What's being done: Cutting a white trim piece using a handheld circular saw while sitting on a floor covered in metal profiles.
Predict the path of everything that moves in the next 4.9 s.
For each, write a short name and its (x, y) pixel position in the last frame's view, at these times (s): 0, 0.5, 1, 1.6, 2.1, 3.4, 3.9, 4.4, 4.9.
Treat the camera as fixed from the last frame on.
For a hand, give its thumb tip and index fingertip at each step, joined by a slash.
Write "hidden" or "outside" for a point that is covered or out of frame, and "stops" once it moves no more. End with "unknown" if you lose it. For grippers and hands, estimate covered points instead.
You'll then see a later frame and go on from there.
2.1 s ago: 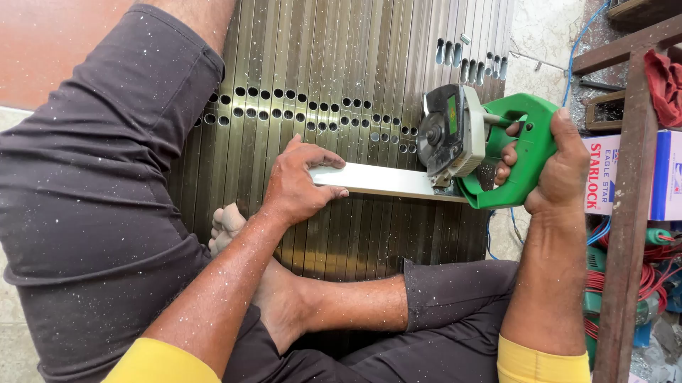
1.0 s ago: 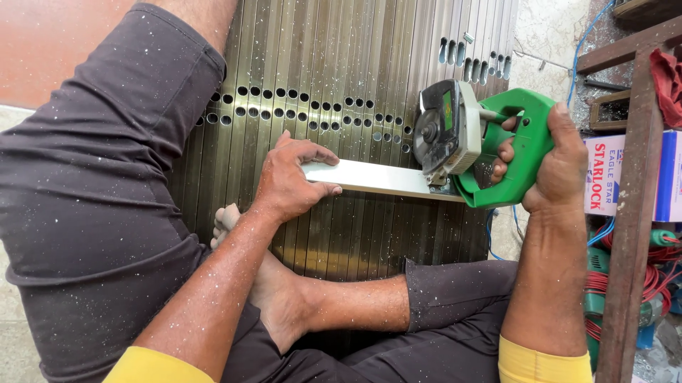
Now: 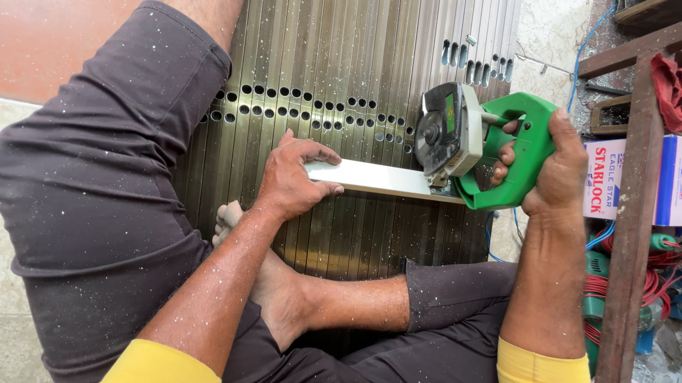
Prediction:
green circular saw with attached white guide bar: (477, 144) (478, 144) (476, 144) (475, 141) (471, 142) (468, 135) stops
left hand: (342, 191)/(335, 164) (340, 190)/(335, 164) (339, 190)/(334, 162) (336, 191)/(330, 160) (334, 190)/(327, 161) (333, 182)/(325, 154) stops
right hand: (569, 108)/(515, 126) (569, 109)/(513, 129) (566, 110)/(513, 129) (567, 103)/(511, 125) (563, 104)/(508, 127) (562, 96)/(507, 118) (559, 96)/(507, 119) (558, 98)/(506, 120) (564, 92)/(508, 114)

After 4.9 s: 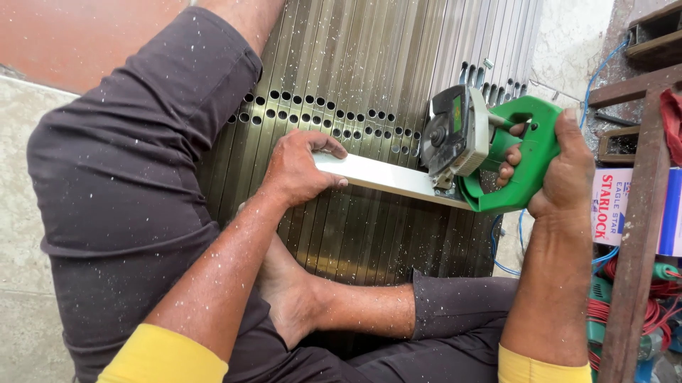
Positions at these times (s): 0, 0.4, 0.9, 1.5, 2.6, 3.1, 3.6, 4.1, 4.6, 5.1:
left hand: (346, 187)/(340, 157) (343, 186)/(338, 156) (340, 186)/(337, 157) (339, 186)/(335, 157) (338, 184)/(333, 156) (336, 184)/(333, 156) (339, 183)/(333, 155) (332, 181)/(328, 155) stops
right hand: (578, 109)/(521, 128) (571, 112)/(517, 131) (569, 116)/(517, 136) (566, 119)/(515, 135) (566, 110)/(515, 131) (563, 113)/(514, 132) (567, 105)/(515, 123) (564, 109)/(510, 129) stops

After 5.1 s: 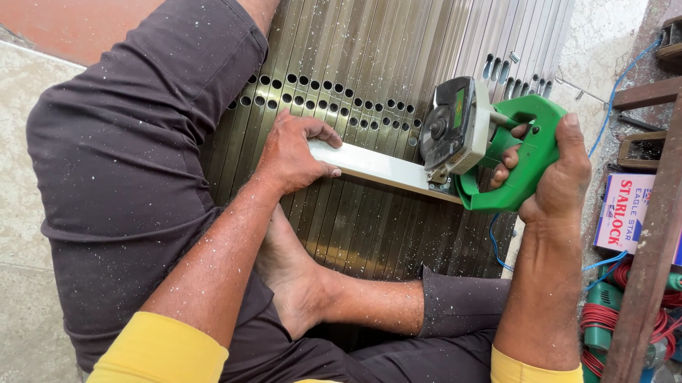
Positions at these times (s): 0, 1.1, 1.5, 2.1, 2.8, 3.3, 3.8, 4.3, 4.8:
green circular saw with attached white guide bar: (485, 141) (482, 141) (481, 141) (478, 143) (476, 146) (475, 145) (517, 133) (506, 27) (523, 43)
left hand: (338, 173)/(334, 146) (336, 174)/(333, 146) (335, 174)/(332, 145) (331, 177)/(330, 145) (330, 175)/(327, 146) (329, 173)/(327, 146) (351, 136)/(331, 41) (327, 97)/(302, 42) (337, 105)/(320, 51)
right hand: (581, 115)/(523, 132) (576, 111)/(523, 130) (575, 114)/(520, 132) (574, 113)/(516, 132) (572, 120)/(517, 138) (568, 120)/(512, 137) (564, 146)/(562, 130) (586, 22)/(577, 29) (586, 60)/(543, 53)

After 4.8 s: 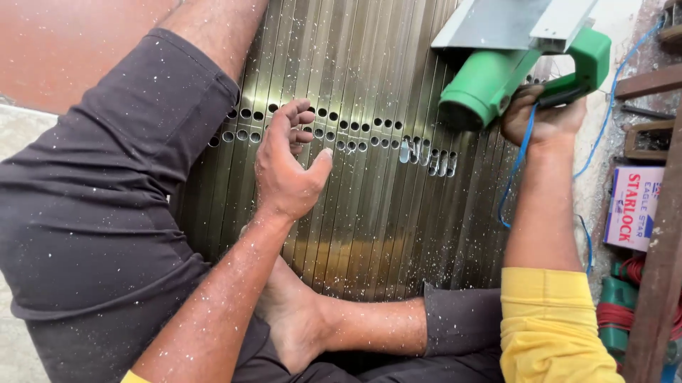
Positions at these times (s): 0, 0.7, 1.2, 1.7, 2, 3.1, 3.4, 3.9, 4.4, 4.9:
bunch of small metal offcuts: hidden hidden hidden hidden hidden hidden hidden hidden (432, 155) (455, 165)
left hand: (327, 154)/(304, 104) (324, 151)/(314, 116) (328, 153)/(319, 117) (330, 156)/(321, 121) stops
right hand: (581, 69)/(535, 65) (395, 146)/(405, 132) (423, 139)/(421, 136) (414, 145)/(414, 142) (409, 150)/(414, 144) (416, 159)/(418, 159) (424, 158)/(427, 146) (418, 153)/(421, 140) (427, 158)/(429, 150) (461, 152)/(455, 150)

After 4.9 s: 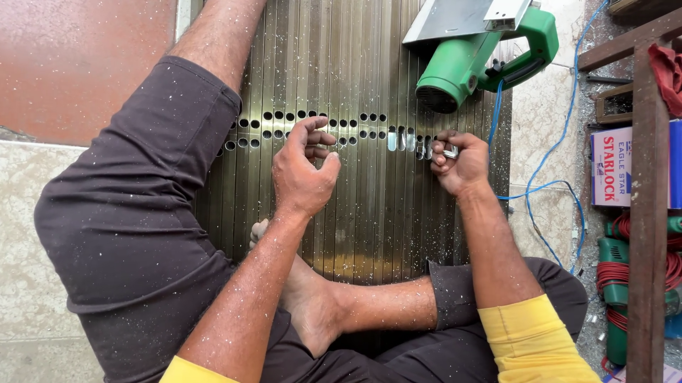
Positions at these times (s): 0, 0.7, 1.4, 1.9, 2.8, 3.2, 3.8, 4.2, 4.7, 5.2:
bunch of small metal offcuts: (450, 151) (456, 161) (462, 171) (438, 146) hidden hidden hidden hidden hidden hidden
left hand: (331, 154)/(323, 122) (329, 154)/(321, 122) (330, 154)/(324, 122) (330, 155)/(324, 123) (330, 152)/(324, 119) (331, 152)/(325, 120) (332, 150)/(327, 119) (329, 149)/(323, 119) outside outside
right hand: (454, 138)/(448, 136) (425, 146)/(427, 144) (456, 146)/(461, 151) (445, 146)/(438, 139) (446, 153)/(443, 145) (438, 155)/(438, 146) (427, 159)/(425, 153) (569, 272)/(565, 259) outside/(282, 261) (282, 227)/(275, 226)

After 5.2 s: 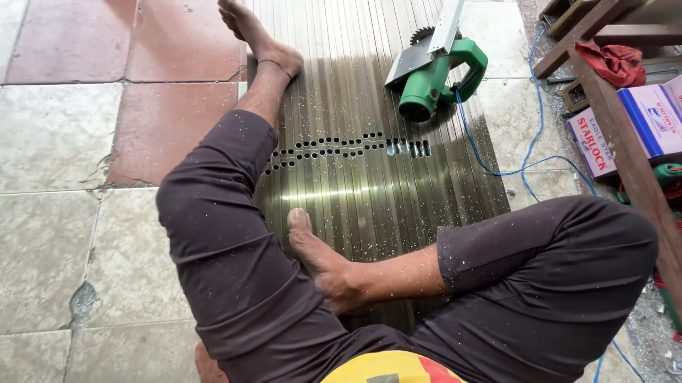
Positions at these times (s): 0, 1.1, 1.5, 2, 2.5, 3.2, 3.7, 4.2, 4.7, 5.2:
green circular saw with attached white guide bar: (437, 66) (437, 66) (437, 66) (437, 66) (437, 66) (512, 71) (498, 96) (533, 107) (482, 126) (472, 128)
left hand: (228, 9)/(221, 10) outside/(238, 21) (205, 18)/(197, 16) (439, 264)/(412, 256) (389, 260)/(383, 253) (395, 229)/(392, 218) (596, 15)/outside (393, 132)/(388, 111) (385, 196)/(368, 175) (380, 199)/(364, 176)
right hand: (292, 218)/(295, 232) (318, 195)/(314, 214) (326, 191)/(321, 232) (449, 316)/(441, 331) (645, 250)/(636, 254) (565, 81)/(533, 80) (523, 112)/(513, 106) (562, 125)/(549, 100) (550, 82)/(510, 107) (539, 87)/(504, 112)

